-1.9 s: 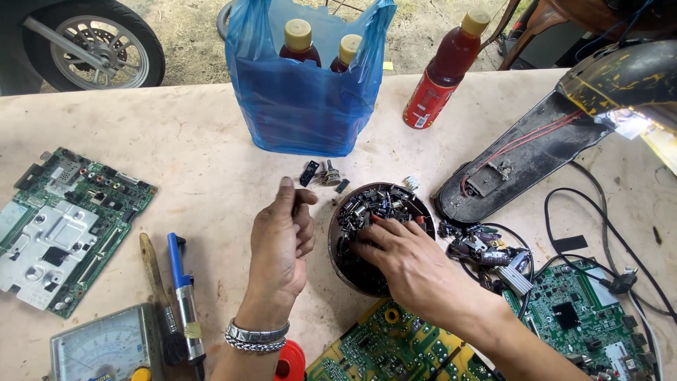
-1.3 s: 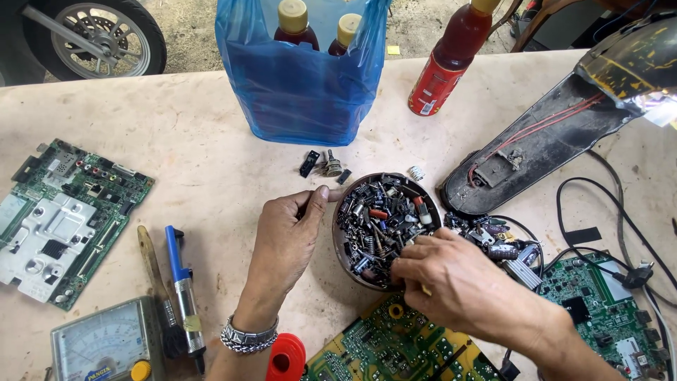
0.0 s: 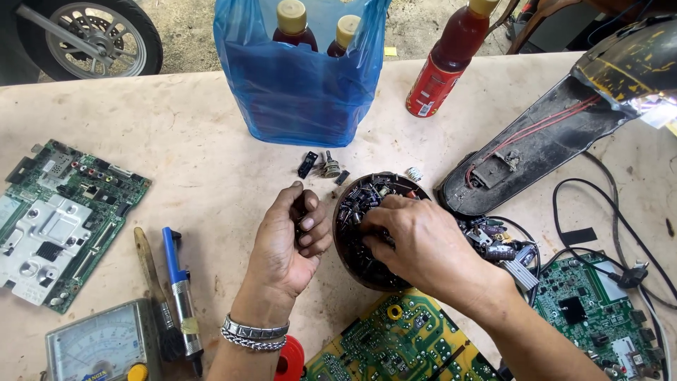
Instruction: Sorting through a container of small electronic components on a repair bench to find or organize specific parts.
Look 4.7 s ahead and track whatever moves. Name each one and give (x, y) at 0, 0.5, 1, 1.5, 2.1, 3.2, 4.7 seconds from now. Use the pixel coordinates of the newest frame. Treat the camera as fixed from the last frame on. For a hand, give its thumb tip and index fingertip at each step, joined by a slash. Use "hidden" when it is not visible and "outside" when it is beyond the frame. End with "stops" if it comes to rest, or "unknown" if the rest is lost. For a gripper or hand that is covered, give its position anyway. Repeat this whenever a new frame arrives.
round brown bowl of electronic components: (383, 232) (383, 232) (383, 232) (383, 232) (383, 232) (392, 225) (346, 256)
left hand: (303, 185)/(308, 206) (303, 181)/(327, 203) (302, 181)/(324, 201) (303, 181)/(325, 201) (303, 181)/(326, 200) (334, 189)/(365, 207) (278, 169)/(322, 185)
right hand: (369, 240)/(364, 230) (377, 248)/(373, 241) (364, 247)/(362, 239) (364, 250)/(360, 238) (372, 223)/(369, 224) (387, 253)/(355, 237) (408, 243)/(375, 229)

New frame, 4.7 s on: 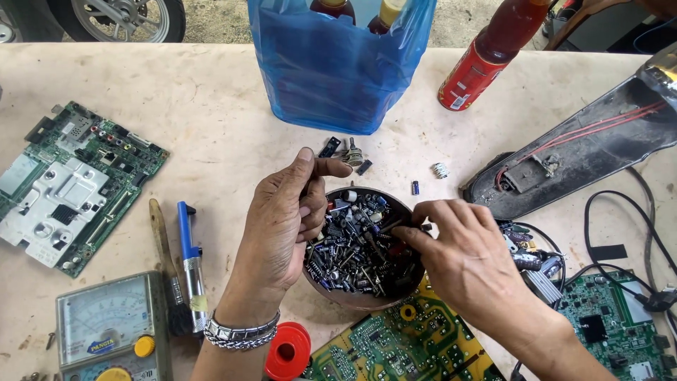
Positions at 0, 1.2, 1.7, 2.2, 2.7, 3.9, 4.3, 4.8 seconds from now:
left hand: (305, 150)/(348, 171) (312, 151)/(353, 173) (321, 157)/(358, 181) (341, 166)/(358, 223) (340, 171)/(357, 221) (344, 170)/(357, 221) (344, 168)/(355, 218) (334, 165)/(349, 203)
right hand: (429, 241)/(395, 222) (363, 259)/(360, 250) (375, 239)/(373, 225) (412, 256)/(406, 257) (426, 263)/(389, 252) (402, 234)/(387, 224) (375, 246)/(379, 247) (353, 207)/(339, 185)

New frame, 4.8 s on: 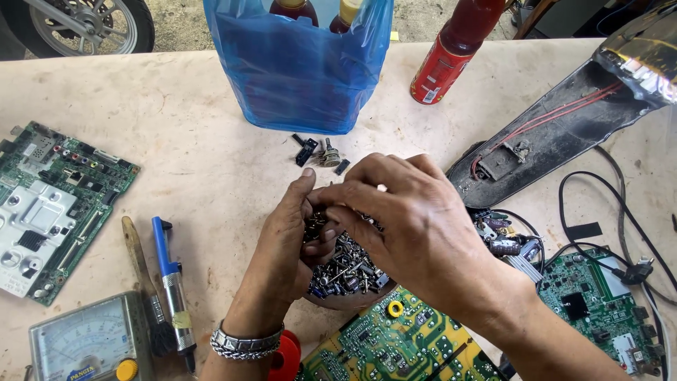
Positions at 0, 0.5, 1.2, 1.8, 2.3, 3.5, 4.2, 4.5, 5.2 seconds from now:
left hand: (311, 171)/(329, 208) (307, 164)/(320, 207) (278, 156)/(291, 198) (272, 159)/(296, 190) (275, 161)/(299, 190) (302, 165)/(308, 215) (295, 159)/(311, 209) stops
right hand: (329, 213)/(314, 192) (373, 246)/(370, 235) (361, 248)/(340, 240) (377, 260)/(355, 256) (346, 243)/(350, 238) (346, 269)/(341, 262) (365, 251)/(355, 247) (359, 250)/(363, 253) (355, 256)/(354, 245)

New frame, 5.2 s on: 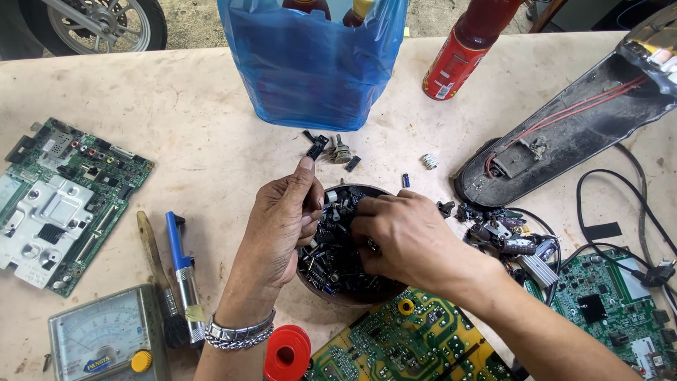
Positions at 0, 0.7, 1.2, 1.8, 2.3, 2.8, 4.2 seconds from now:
handful of small screws: hidden hidden hidden hidden (310, 211) (312, 211) (323, 228)
left hand: (309, 156)/(323, 205) (312, 164)/(323, 209) (314, 163)/(321, 208) (312, 164)/(320, 208) (312, 161)/(320, 215) (316, 162)/(322, 214) (325, 159)/(355, 212)
right hand: (364, 254)/(363, 243) (372, 276)/(372, 267) (395, 240)/(381, 233) (365, 257)/(363, 240) (361, 255)/(363, 244) (357, 257)/(360, 259) (339, 223)/(343, 215)

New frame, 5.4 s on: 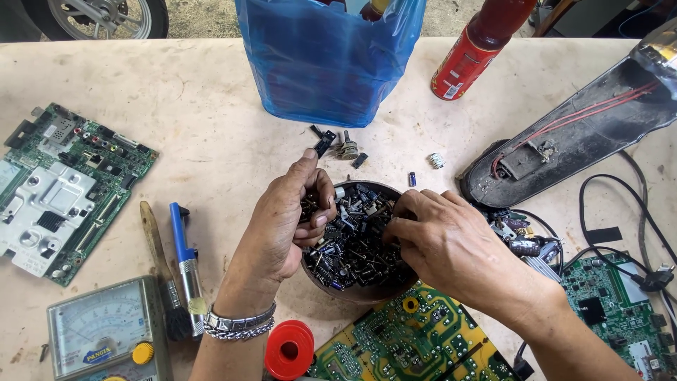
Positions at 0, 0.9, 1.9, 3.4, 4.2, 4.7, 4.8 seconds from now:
handful of small screws: (309, 207) (306, 203) (305, 201) (316, 208) (325, 218) hidden hidden
left hand: (311, 150)/(328, 201) (311, 151)/(326, 197) (310, 147)/(325, 195) (320, 152)/(335, 206) (326, 153)/(343, 212) (326, 160)/(326, 208) (321, 158)/(325, 201)
right hand: (404, 246)/(386, 241) (396, 225)/(365, 205) (356, 251)/(369, 251) (384, 250)/(376, 240) (344, 215)/(336, 207) (395, 306)/(357, 271) (417, 277)/(374, 247)

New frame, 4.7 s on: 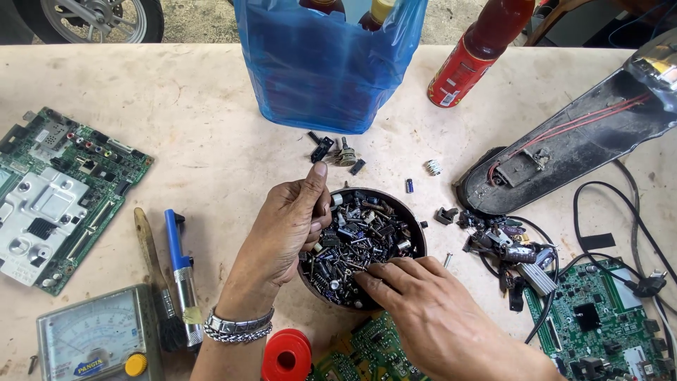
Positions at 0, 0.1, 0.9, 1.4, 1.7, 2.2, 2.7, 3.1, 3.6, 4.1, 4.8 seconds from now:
left hand: (324, 165)/(324, 213) (319, 163)/(322, 206) (307, 172)/(328, 193) (314, 171)/(335, 194) (307, 155)/(346, 213) (314, 154)/(330, 214) (316, 157)/(327, 211) (347, 172)/(347, 227) (334, 172)/(345, 220) (360, 186)/(382, 213) (347, 173)/(350, 208)
right hand: (392, 311)/(354, 276) (414, 282)/(371, 252) (364, 256)/(362, 242) (370, 249)/(368, 240) (331, 215)/(325, 207) (355, 261)/(358, 254) (364, 242)/(369, 233) (364, 226)/(363, 219) (358, 217)/(355, 204) (389, 214)/(386, 196) (346, 212)/(348, 203)

